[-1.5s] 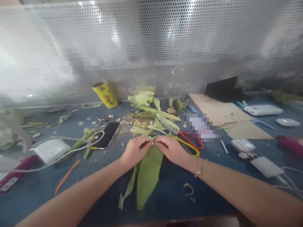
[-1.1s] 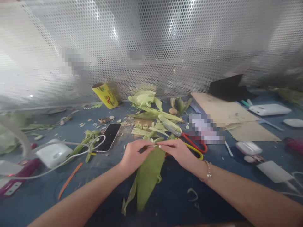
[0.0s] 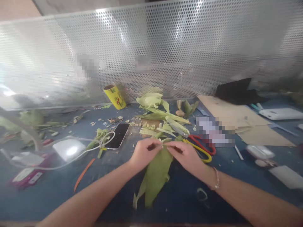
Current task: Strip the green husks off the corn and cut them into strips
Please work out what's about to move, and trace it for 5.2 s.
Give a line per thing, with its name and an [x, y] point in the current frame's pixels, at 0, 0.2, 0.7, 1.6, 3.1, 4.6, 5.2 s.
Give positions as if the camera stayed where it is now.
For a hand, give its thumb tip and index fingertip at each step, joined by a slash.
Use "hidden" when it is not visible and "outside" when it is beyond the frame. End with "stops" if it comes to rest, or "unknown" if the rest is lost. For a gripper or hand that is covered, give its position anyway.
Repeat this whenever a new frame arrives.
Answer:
broad green corn husk leaf: [158, 172] [162, 170] [162, 168] [162, 173] [172, 177] [173, 175] [171, 169]
left hand: [160, 146]/[161, 146] [161, 146]/[161, 143] [160, 145]/[160, 142] [164, 148]/[163, 146] [166, 153]/[163, 153] [171, 156]/[169, 155] [171, 157]/[165, 152]
right hand: [168, 147]/[162, 146] [168, 145]/[162, 143] [168, 145]/[164, 146] [167, 147]/[165, 148] [174, 154]/[168, 155] [172, 152]/[169, 157] [170, 151]/[167, 151]

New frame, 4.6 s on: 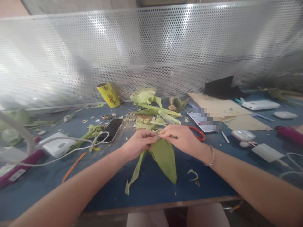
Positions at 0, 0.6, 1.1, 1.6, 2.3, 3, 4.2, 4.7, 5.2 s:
broad green corn husk leaf: [164, 156] [162, 153] [161, 150] [161, 149] [165, 147] [160, 142] [158, 140] [161, 141] [161, 143]
left hand: [161, 138]/[160, 140] [162, 140]/[156, 138] [161, 141]/[156, 137] [162, 143]/[159, 139] [163, 147]/[162, 144] [167, 147]/[162, 146] [160, 142]/[158, 141] [154, 145]/[160, 146] [158, 143]/[162, 144]
right hand: [162, 136]/[160, 141] [162, 137]/[159, 137] [161, 137]/[157, 136] [162, 137]/[158, 137] [166, 139]/[156, 140] [164, 144]/[158, 144] [160, 147]/[161, 142] [160, 144]/[162, 144] [162, 147]/[162, 146]

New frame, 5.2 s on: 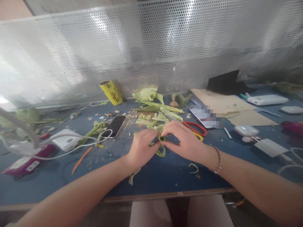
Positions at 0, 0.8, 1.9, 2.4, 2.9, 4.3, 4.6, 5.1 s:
broad green corn husk leaf: [161, 137] [160, 129] [162, 139] [158, 145] [158, 144] [162, 133] stops
left hand: [159, 138]/[163, 139] [157, 133]/[160, 130] [160, 138]/[165, 137] [163, 141]/[166, 150] [162, 142]/[160, 150] [161, 136]/[159, 136] [158, 135]/[158, 133] [155, 134]/[158, 132]
right hand: [163, 141]/[162, 140] [165, 135]/[162, 138] [170, 134]/[168, 138] [172, 138]/[169, 143] [172, 136]/[170, 141] [174, 127]/[172, 129] [171, 130]/[171, 133] [170, 132]/[169, 136]

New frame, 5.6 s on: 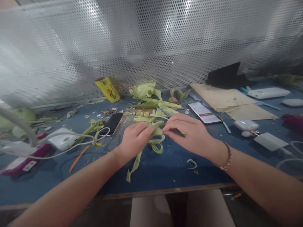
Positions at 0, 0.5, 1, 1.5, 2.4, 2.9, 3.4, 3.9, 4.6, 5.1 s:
broad green corn husk leaf: [158, 128] [160, 129] [160, 134] [158, 134] [159, 125] [156, 129] [155, 129] [156, 130] stops
left hand: [154, 132]/[155, 129] [158, 133]/[157, 131] [163, 134]/[152, 141] [161, 135]/[152, 144] [158, 128]/[154, 134] [154, 134]/[151, 135] [153, 134]/[148, 134] [152, 134]/[148, 134] [153, 133]/[148, 135] [153, 129]/[150, 133]
right hand: [166, 130]/[166, 135] [172, 123]/[169, 130] [170, 125]/[170, 131] [168, 123]/[167, 126] [161, 133]/[163, 129] [162, 136]/[162, 133] [162, 136]/[164, 133] [164, 136]/[164, 134] [163, 136]/[161, 134] [164, 133]/[161, 130]

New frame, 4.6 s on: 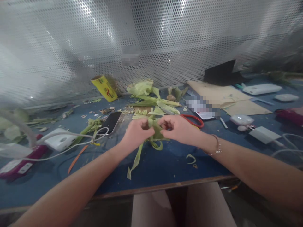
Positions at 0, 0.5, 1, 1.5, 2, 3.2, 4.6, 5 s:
broad green corn husk leaf: [155, 128] [156, 128] [156, 127] [157, 123] [143, 109] [133, 103] [144, 108] [142, 107]
red and yellow scissors: [190, 121] [190, 121] [190, 121] [190, 121] [181, 119] [168, 124] stops
left hand: [152, 130]/[148, 132] [152, 126]/[149, 130] [150, 131]/[154, 130] [154, 123]/[154, 123] [140, 111]/[140, 110] [131, 108]/[129, 108] [140, 111]/[141, 110] [139, 110]/[138, 110]
right hand: [162, 133]/[160, 131] [163, 130]/[160, 127] [166, 131]/[161, 127] [168, 119]/[169, 121] [186, 121]/[189, 121] [164, 131]/[173, 127] [161, 129]/[170, 130] [161, 130]/[171, 131]

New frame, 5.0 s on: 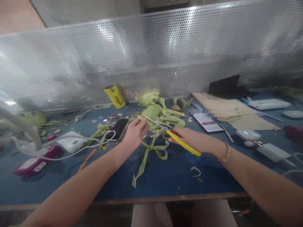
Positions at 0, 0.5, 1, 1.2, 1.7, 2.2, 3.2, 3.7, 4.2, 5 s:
broad green corn husk leaf: [150, 115] [149, 115] [149, 115] [150, 116] [150, 121] [149, 123] [158, 133] [164, 122] [167, 116] [163, 125]
red and yellow scissors: [173, 134] [172, 134] [172, 135] [172, 135] [171, 136] [177, 127] [182, 134] stops
long thin husk strip: [144, 161] [144, 161] [144, 161] [144, 161] [144, 161] [144, 161] [144, 161] [144, 161] [146, 160] [168, 153]
left hand: [147, 119]/[146, 119] [146, 118]/[147, 117] [147, 118]/[147, 118] [150, 120]/[149, 118] [152, 121]/[153, 119] [151, 121]/[152, 120] [163, 135]/[157, 134] [152, 126]/[152, 128] [147, 151]/[157, 145] [155, 142]/[156, 144]

